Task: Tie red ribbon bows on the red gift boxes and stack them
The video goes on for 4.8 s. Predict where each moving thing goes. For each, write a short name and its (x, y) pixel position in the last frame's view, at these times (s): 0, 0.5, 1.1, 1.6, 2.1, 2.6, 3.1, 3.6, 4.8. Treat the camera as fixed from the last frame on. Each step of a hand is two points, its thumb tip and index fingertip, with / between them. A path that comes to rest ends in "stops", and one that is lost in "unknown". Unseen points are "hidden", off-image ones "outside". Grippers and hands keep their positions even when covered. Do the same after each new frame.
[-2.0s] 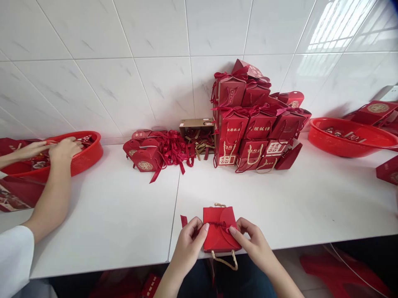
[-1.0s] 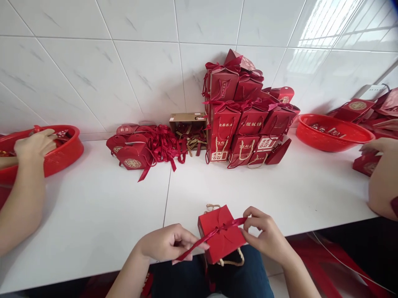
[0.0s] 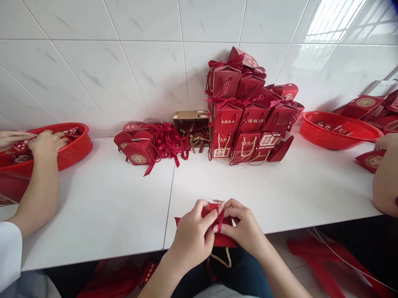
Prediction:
red gift box with gold rope handles: (221, 228) (218, 228) (212, 222) (206, 222) (205, 225) (204, 224) (203, 226) (204, 225) (210, 222)
red satin ribbon: (219, 219) (218, 215) (211, 217) (206, 216) (205, 219) (204, 217) (195, 218) (197, 218) (211, 216)
left hand: (208, 225)/(224, 207) (211, 218)/(224, 220) (192, 214)/(195, 218) (195, 210)/(188, 216) (188, 205)/(184, 217) (186, 204)/(184, 214) (186, 219)/(186, 216) (197, 228)/(198, 223) (205, 216)/(209, 216)
right hand: (213, 225)/(214, 223) (224, 222)/(224, 222) (235, 220)/(238, 223) (233, 225)/(234, 228) (234, 230)/(235, 232) (231, 225)/(235, 230) (209, 221)/(203, 210) (208, 217)/(203, 218) (221, 208)/(213, 204)

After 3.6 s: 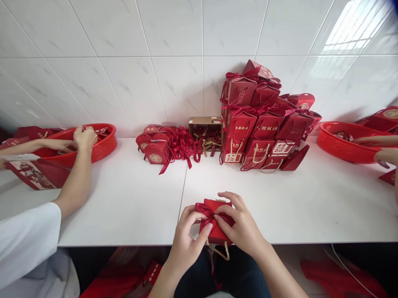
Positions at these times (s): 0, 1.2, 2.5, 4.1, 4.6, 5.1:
red gift box with gold rope handles: (215, 223) (222, 221) (229, 216) (270, 97) (269, 97) (274, 97)
red satin ribbon: (210, 214) (223, 214) (232, 209) (277, 78) (276, 77) (280, 78)
left hand: (209, 224)/(209, 220) (216, 215)/(220, 215) (223, 207)/(224, 212) unknown
right hand: (219, 215)/(215, 216) (232, 208)/(225, 203) (248, 202)/(243, 201) (256, 104)/(286, 85) (256, 107)/(284, 87) (253, 191)/(260, 178)

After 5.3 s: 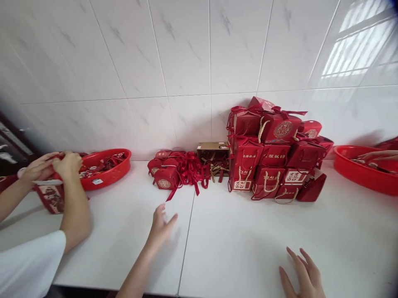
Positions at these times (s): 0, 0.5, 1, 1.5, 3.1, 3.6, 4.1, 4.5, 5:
red gift box with red cord handles: (166, 179) (162, 182) (176, 217) (258, 260) (240, 244) (240, 244) (243, 242) (229, 261) (234, 263)
red satin ribbon: hidden hidden hidden hidden outside outside outside outside (272, 297)
left hand: (175, 210)/(166, 202) (164, 180)/(152, 173) (171, 225)/(169, 210) (198, 211)/(201, 205) outside unknown
right hand: (282, 264)/(285, 247) (282, 267)/(288, 249) (283, 266)/(289, 250) (282, 265)/(285, 250) (353, 289)/(332, 278) outside outside outside (247, 256)/(264, 291)

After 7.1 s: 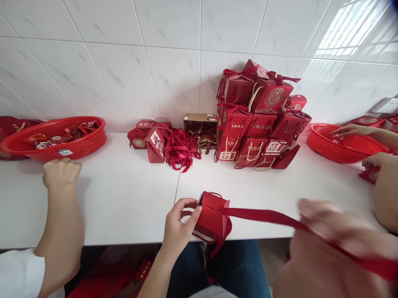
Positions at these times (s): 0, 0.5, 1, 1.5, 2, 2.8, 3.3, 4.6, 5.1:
red satin ribbon: hidden (224, 237) (214, 202) (222, 217) (229, 210) (219, 213) (218, 213) (216, 206) (218, 205)
left hand: (198, 207)/(197, 204) (197, 206)/(195, 201) (191, 197)/(190, 207) (193, 197)/(192, 196) (202, 211)/(194, 224) (196, 209)/(181, 221) (196, 207)/(181, 220) (163, 201)/(164, 194) (153, 197)/(153, 193)

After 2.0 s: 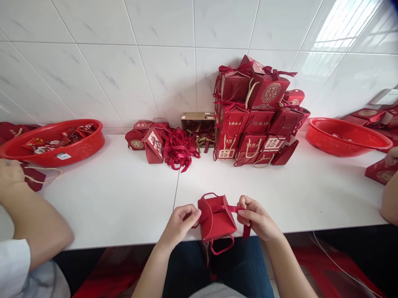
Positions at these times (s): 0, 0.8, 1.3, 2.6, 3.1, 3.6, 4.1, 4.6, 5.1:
red gift box with red cord handles: (216, 219) (219, 218) (219, 218) (216, 215) (217, 214) (222, 227) (223, 233) (219, 230) (220, 227)
red satin ribbon: (229, 209) (218, 211) (218, 211) (215, 205) (216, 203) (221, 208) (222, 204) stops
left hand: (202, 210)/(194, 223) (195, 209)/(181, 221) (195, 206)/(181, 219) (162, 202)/(163, 194) (152, 198)/(152, 194) (198, 169)/(196, 164) (211, 166)/(216, 166) (203, 167)/(206, 168) (194, 166)/(195, 166)
right hand: (239, 209)/(245, 211) (239, 200)/(241, 199) (234, 203)/(236, 200) (266, 197)/(263, 196) (272, 192)/(269, 191) (257, 170)/(254, 174) (238, 158)/(233, 168) (247, 159)/(242, 166) (261, 155)/(253, 161)

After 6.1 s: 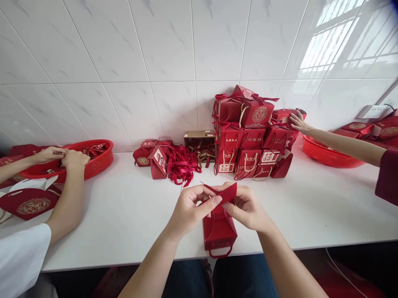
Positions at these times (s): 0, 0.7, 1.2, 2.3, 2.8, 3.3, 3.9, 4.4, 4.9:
red gift box with red cord handles: (219, 227) (218, 229) (217, 227) (220, 225) (220, 225) (236, 230) (223, 234) (219, 233) (216, 236)
red satin ribbon: (222, 197) (218, 199) (217, 217) (220, 219) (219, 221) (234, 223) (223, 226) (221, 224) (222, 228)
left hand: (221, 199)/(217, 205) (214, 197)/(214, 187) (169, 224)/(172, 220) (207, 221)/(194, 230) (200, 226)/(200, 232) (209, 225)/(222, 227) (210, 224)/(219, 223) (212, 226)/(226, 218) (214, 227)/(224, 231)
right hand: (221, 202)/(210, 195) (232, 197)/(217, 198) (272, 216)/(269, 213) (235, 212)/(243, 226) (245, 225)/(256, 236) (241, 208)/(249, 221) (233, 219)/(237, 230) (219, 227)/(227, 233) (225, 234)/(229, 232)

